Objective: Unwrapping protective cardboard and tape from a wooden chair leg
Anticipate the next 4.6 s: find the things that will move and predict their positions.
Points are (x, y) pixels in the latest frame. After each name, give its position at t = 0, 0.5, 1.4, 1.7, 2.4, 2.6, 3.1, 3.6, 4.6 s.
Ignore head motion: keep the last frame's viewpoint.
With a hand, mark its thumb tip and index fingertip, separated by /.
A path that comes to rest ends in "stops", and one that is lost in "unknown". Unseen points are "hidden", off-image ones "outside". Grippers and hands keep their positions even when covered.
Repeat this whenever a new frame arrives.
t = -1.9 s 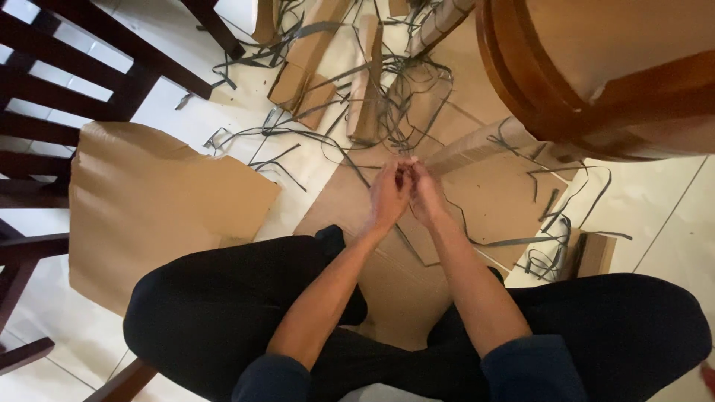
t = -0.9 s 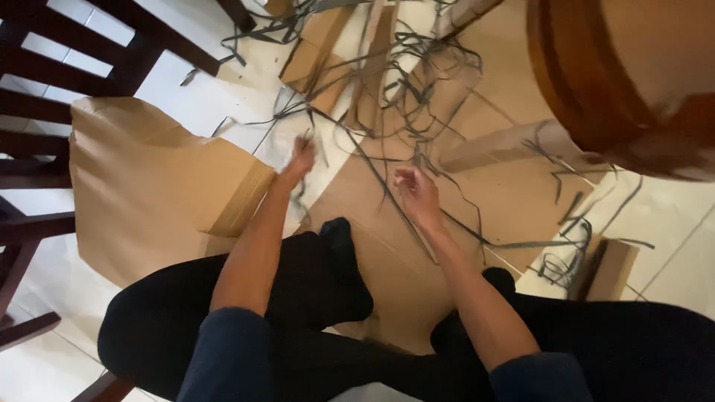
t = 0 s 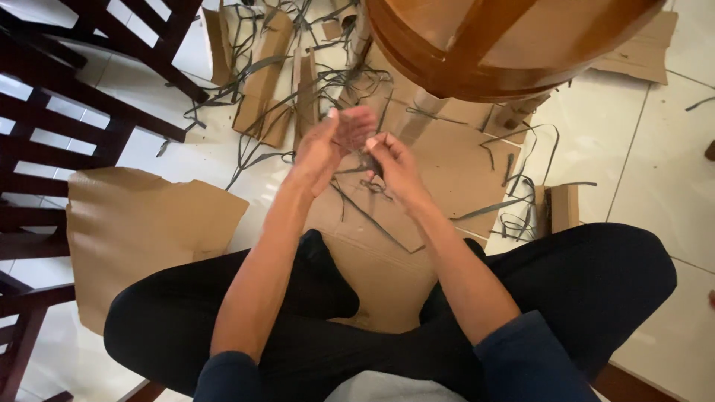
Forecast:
left hand: (330, 108)/(364, 109) (266, 94)/(293, 89) (301, 98)/(329, 102) (233, 111)/(229, 109) (272, 141)/(273, 139) (257, 89)/(253, 79) (272, 134)/(276, 128) (262, 128)/(262, 119) (315, 94)/(322, 91)
right hand: (371, 142)/(368, 148) (404, 126)/(407, 131) (319, 152)/(323, 149) (339, 138)/(342, 137) (358, 159)/(361, 159) (363, 151)/(365, 152) (323, 123)/(328, 107) (349, 169)/(356, 154) (396, 139)/(387, 151)

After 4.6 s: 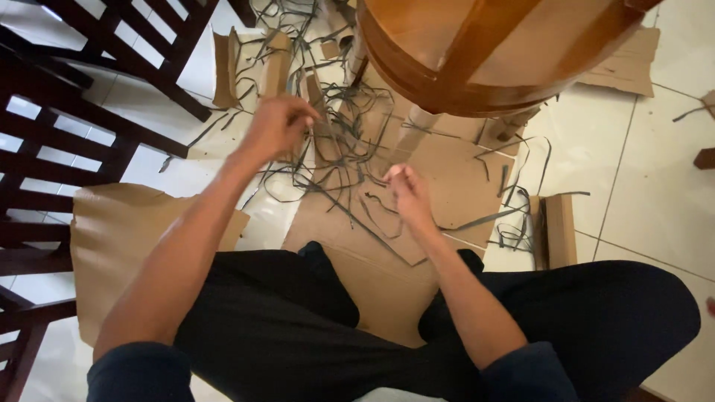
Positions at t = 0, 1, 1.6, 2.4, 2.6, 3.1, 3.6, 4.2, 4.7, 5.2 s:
short dark tying strap with a wide flat end: hidden hidden (301, 71) (330, 132) (373, 183) (450, 168) (416, 155) (414, 159) (406, 154) (397, 168)
left hand: (310, 124)/(317, 122) (268, 151)/(266, 150) (306, 83)/(297, 78) (320, 137)/(323, 124) (366, 190)/(367, 188) (399, 152)/(395, 120) (413, 158)/(405, 138) (403, 155)/(396, 135) (391, 156)/(393, 152) (389, 159)/(393, 158)
right hand: (393, 169)/(384, 181) (380, 186)/(371, 180) (346, 180)/(338, 167) (351, 155)/(340, 155) (382, 169)/(370, 174) (453, 168)/(451, 165) (413, 160)/(415, 140) (414, 161)/(417, 140) (414, 154)/(425, 138) (407, 168)/(402, 170)

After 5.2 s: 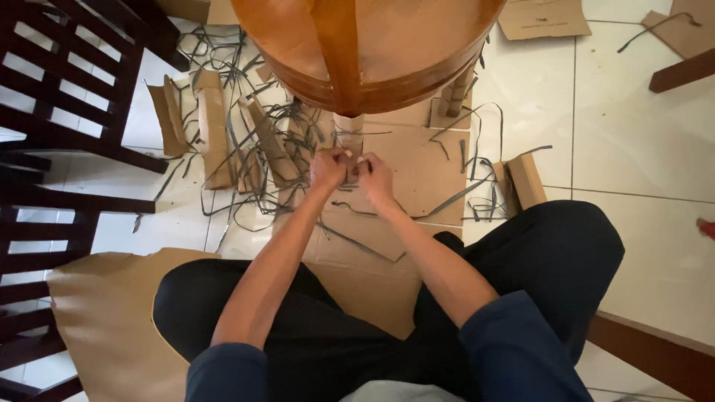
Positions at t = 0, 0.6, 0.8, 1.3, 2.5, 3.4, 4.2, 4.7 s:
short dark tying strap with a wide flat end: (352, 163) (357, 159) (363, 160) (346, 170) (354, 161) (361, 138) (358, 135) (354, 162)
right hand: (360, 160)/(356, 163) (358, 163)/(359, 164) (361, 160)/(359, 162) (350, 174)/(346, 171) (357, 149)/(352, 155) (387, 132)/(379, 136) (387, 128)/(377, 133) (363, 157)/(357, 162)

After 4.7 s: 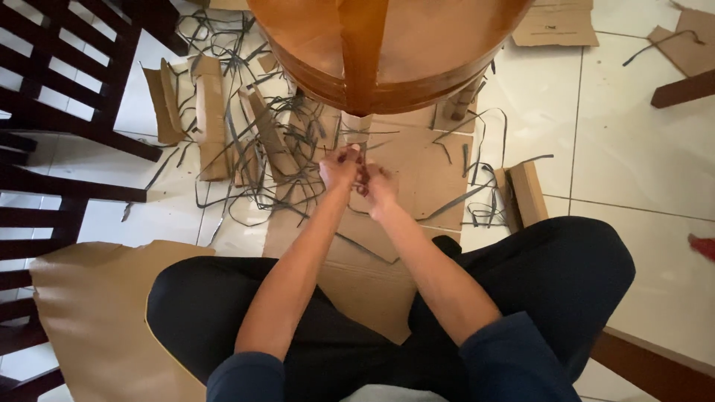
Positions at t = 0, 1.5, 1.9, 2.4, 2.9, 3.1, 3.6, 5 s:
short dark tying strap with a wide flat end: (361, 165) (364, 142) (364, 143) (369, 145) (371, 145) stops
left hand: (356, 151)/(356, 154) (363, 149)/(362, 153) (357, 150)/(359, 148) (362, 153)/(357, 150) (360, 152)/(350, 153) (357, 151)/(347, 153) (349, 150)/(340, 154) (347, 155)/(341, 147)
right hand: (370, 161)/(364, 165) (371, 154)/(365, 145) (369, 150)/(366, 144) (369, 148)/(365, 150) (372, 148)/(369, 151) (375, 145)/(372, 149) (382, 141)/(378, 146) (388, 143)/(388, 145)

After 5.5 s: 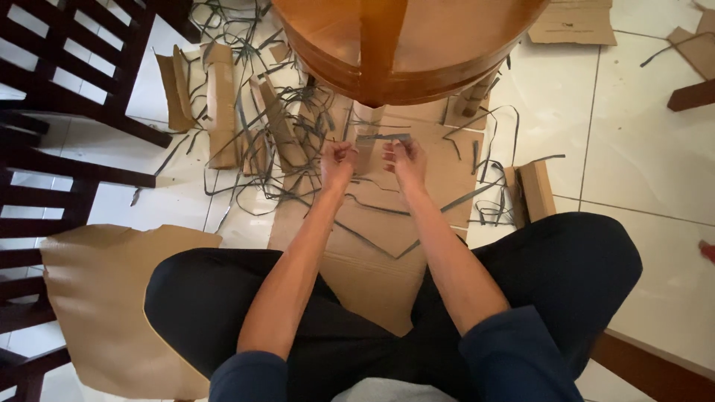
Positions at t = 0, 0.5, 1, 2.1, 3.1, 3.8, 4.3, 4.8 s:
short dark tying strap with a wide flat end: (382, 137) (397, 128) stops
tangled bunch of dark straps: (293, 132) (293, 132) (293, 132) (305, 164) (188, 130) (190, 133) (228, 149) (260, 159)
narrow folded cardboard sleeve: (278, 125) (278, 125) (278, 125) (288, 161) (284, 144) stops
thin dark tying strap: hidden hidden hidden hidden (312, 125) (312, 125) (312, 125) (334, 113)
left hand: (351, 152)/(348, 146) (341, 177)/(329, 167) (340, 230)/(322, 209) (306, 195)/(322, 188) (138, 103)/(139, 98) (101, 100)/(139, 112) (183, 124)/(179, 119) (276, 191)/(267, 153)
right hand: (396, 141)/(395, 143) (365, 177)/(365, 176) (319, 132)/(327, 116) (314, 162)/(310, 155) (299, 82)/(287, 78) (306, 110)/(286, 100) (344, 147)/(342, 133) (349, 101)/(374, 97)

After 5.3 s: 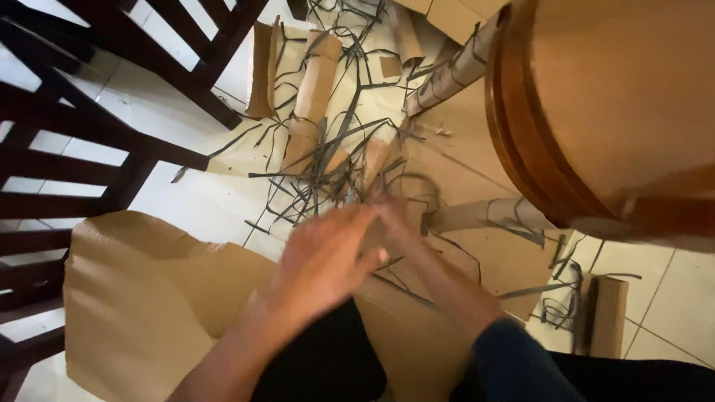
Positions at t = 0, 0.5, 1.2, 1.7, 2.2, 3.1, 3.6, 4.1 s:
thin dark tying strap: (408, 190) (378, 233) (406, 228) (355, 207) (439, 245) (483, 239) (474, 245) (469, 233)
left hand: (379, 248)/(375, 205) (365, 196)/(364, 201) (389, 171)/(380, 154) (310, 118)/(310, 104) (416, 230)/(416, 224) (456, 221)/(452, 196) (449, 226)/(451, 185) (445, 208)/(441, 211)
right hand: (379, 198)/(375, 205) (360, 231)/(366, 236) (385, 224)/(391, 228) (371, 206)/(378, 183) (436, 223)/(422, 224) (482, 217)/(474, 217) (462, 236)/(467, 210) (446, 218)/(449, 205)

